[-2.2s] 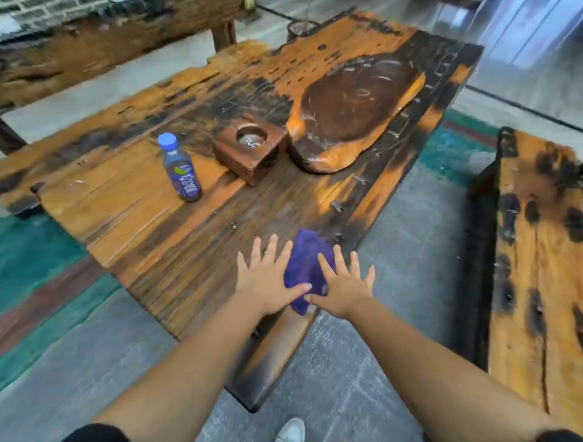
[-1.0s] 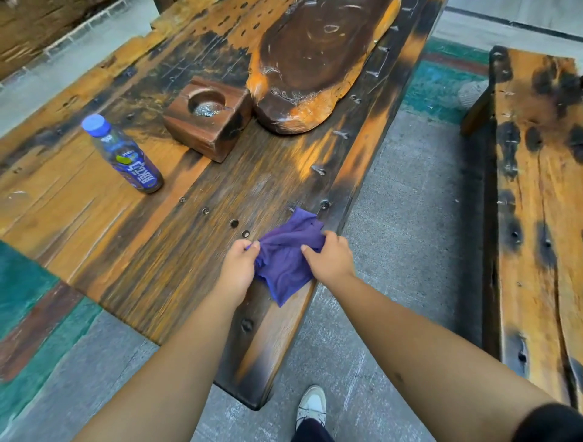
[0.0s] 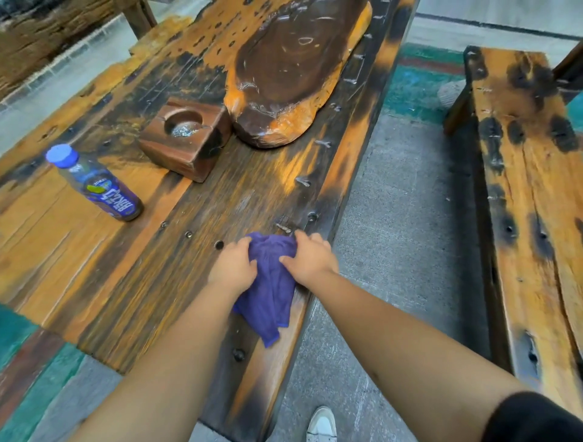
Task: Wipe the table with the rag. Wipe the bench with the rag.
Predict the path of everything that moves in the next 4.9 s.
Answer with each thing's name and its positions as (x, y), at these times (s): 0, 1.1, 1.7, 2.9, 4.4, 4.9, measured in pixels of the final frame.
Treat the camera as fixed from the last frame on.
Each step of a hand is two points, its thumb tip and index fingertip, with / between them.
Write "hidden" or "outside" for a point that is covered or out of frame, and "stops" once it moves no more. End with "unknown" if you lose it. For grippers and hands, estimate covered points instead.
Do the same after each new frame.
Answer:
purple rag: (269, 283) outside outside (561, 393) (574, 361) (536, 330)
left hand: (255, 259)/(246, 239) outside outside (558, 402)/(546, 375) (550, 357)/(539, 334) (546, 328)/(520, 304)
right hand: (282, 256)/(297, 237) outside outside (552, 401)/(558, 377) (561, 354)/(571, 336) (508, 329)/(504, 305)

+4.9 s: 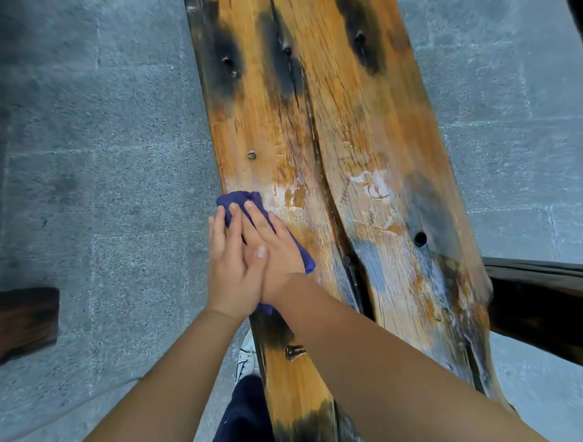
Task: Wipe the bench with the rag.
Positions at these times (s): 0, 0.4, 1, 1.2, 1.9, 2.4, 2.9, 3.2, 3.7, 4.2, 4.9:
purple rag: (260, 248) (361, 252) (406, 256) (412, 279) (387, 264) (317, 185) (256, 143) (308, 131) (351, 126) (357, 126) (284, 110)
left hand: (262, 242)/(237, 208) (337, 230)/(327, 193) (399, 230)/(398, 220) (396, 271)/(395, 258) (403, 268)/(388, 233) (320, 185)/(316, 151) (257, 144)/(256, 117) (324, 125)/(324, 96) (358, 128)/(360, 103) (365, 127)/(365, 102) (280, 117)/(279, 96)
right hand: (238, 257)/(227, 217) (358, 256)/(349, 223) (420, 249)/(430, 240) (424, 287)/(423, 260) (407, 270)/(405, 237) (328, 182)/(334, 151) (264, 141)/(273, 114) (328, 127)/(340, 106) (366, 121)/(386, 104) (372, 120)/(386, 101) (286, 108)/(292, 78)

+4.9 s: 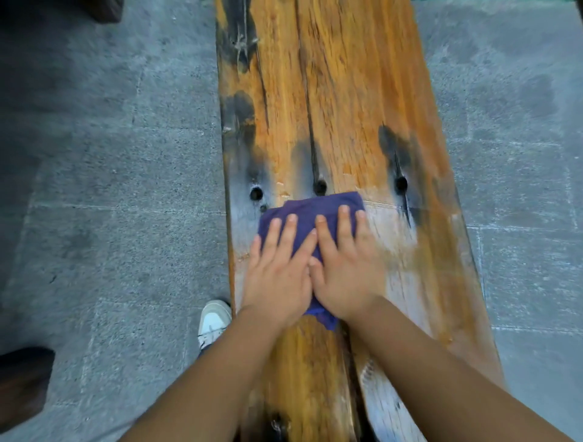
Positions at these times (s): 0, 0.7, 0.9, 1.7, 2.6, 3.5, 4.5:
purple rag: (312, 253) (309, 197) (377, 183) (258, 158) (369, 128) (354, 58) (356, 53)
left hand: (306, 263)/(308, 233) (326, 199)/(320, 172) (390, 185)/(386, 155) (249, 161)/(244, 136) (375, 124)/(373, 100) (356, 54)/(356, 35) (357, 59)/(357, 34)
right hand: (314, 255)/(325, 218) (329, 200)/(336, 171) (395, 183)/(403, 155) (253, 155)/(258, 128) (382, 118)/(390, 97) (363, 50)/(373, 36) (362, 47)/(371, 33)

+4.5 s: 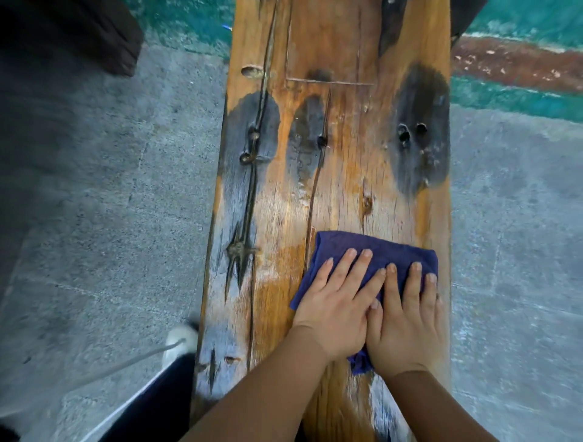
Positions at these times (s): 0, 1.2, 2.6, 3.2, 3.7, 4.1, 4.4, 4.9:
purple rag: (369, 294) (374, 182) (379, 99) (380, 99) (383, 96) (319, 48) (277, 32) (393, 12)
left hand: (369, 302)/(376, 265) (374, 185)/(380, 154) (380, 96)/(385, 71) (381, 97)/(384, 76) (380, 100)/(384, 73) (313, 49)/(318, 26) (268, 31)/(268, 11) (392, 7)/outside
right hand: (377, 300)/(394, 268) (384, 178)/(400, 153) (388, 93)/(402, 72) (387, 96)/(400, 81) (387, 94)/(401, 80) (319, 38)/(335, 23) (275, 25)/(284, 6) (398, 5)/outside

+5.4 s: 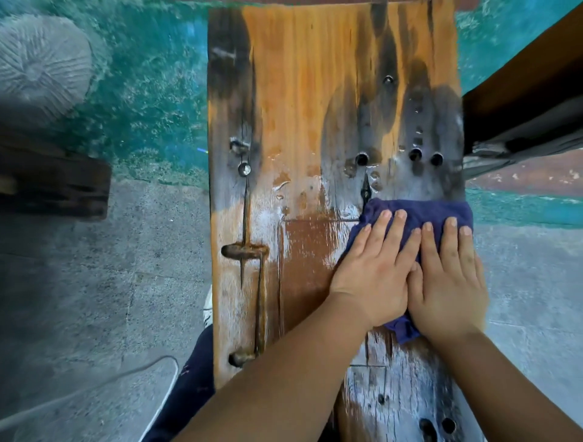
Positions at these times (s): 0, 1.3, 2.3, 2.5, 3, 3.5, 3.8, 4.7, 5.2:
purple rag: (410, 264) (398, 126) (401, 127) (401, 128) (323, 69) (238, 56) (360, 55) (270, 104) (266, 108)
left hand: (407, 265)/(409, 228) (400, 124)/(399, 91) (399, 126)/(398, 97) (396, 129)/(396, 97) (320, 69)/(321, 41) (235, 55)/(230, 25) (362, 53)/(363, 16) (268, 118)/(260, 76) (236, 125)/(221, 103)
right hand: (417, 262)/(431, 229) (407, 120)/(417, 94) (406, 129)/(419, 103) (406, 129)/(418, 104) (325, 60)/(341, 35) (240, 51)/(247, 22) (369, 49)/(381, 21) (287, 110)/(293, 83) (295, 124)/(297, 71)

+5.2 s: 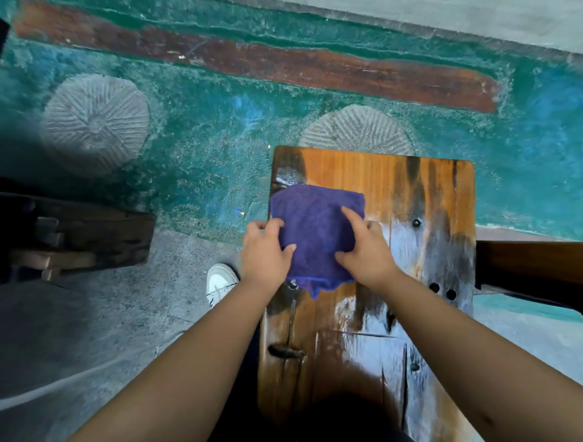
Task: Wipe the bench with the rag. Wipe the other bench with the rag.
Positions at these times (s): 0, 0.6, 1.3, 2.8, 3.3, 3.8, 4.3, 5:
purple rag: (317, 235) (217, 189) hidden outside outside outside outside outside
left hand: (291, 246)/(280, 225) (158, 197)/(184, 162) unknown
right hand: (340, 253)/(345, 209) (260, 215)/(252, 162) unknown

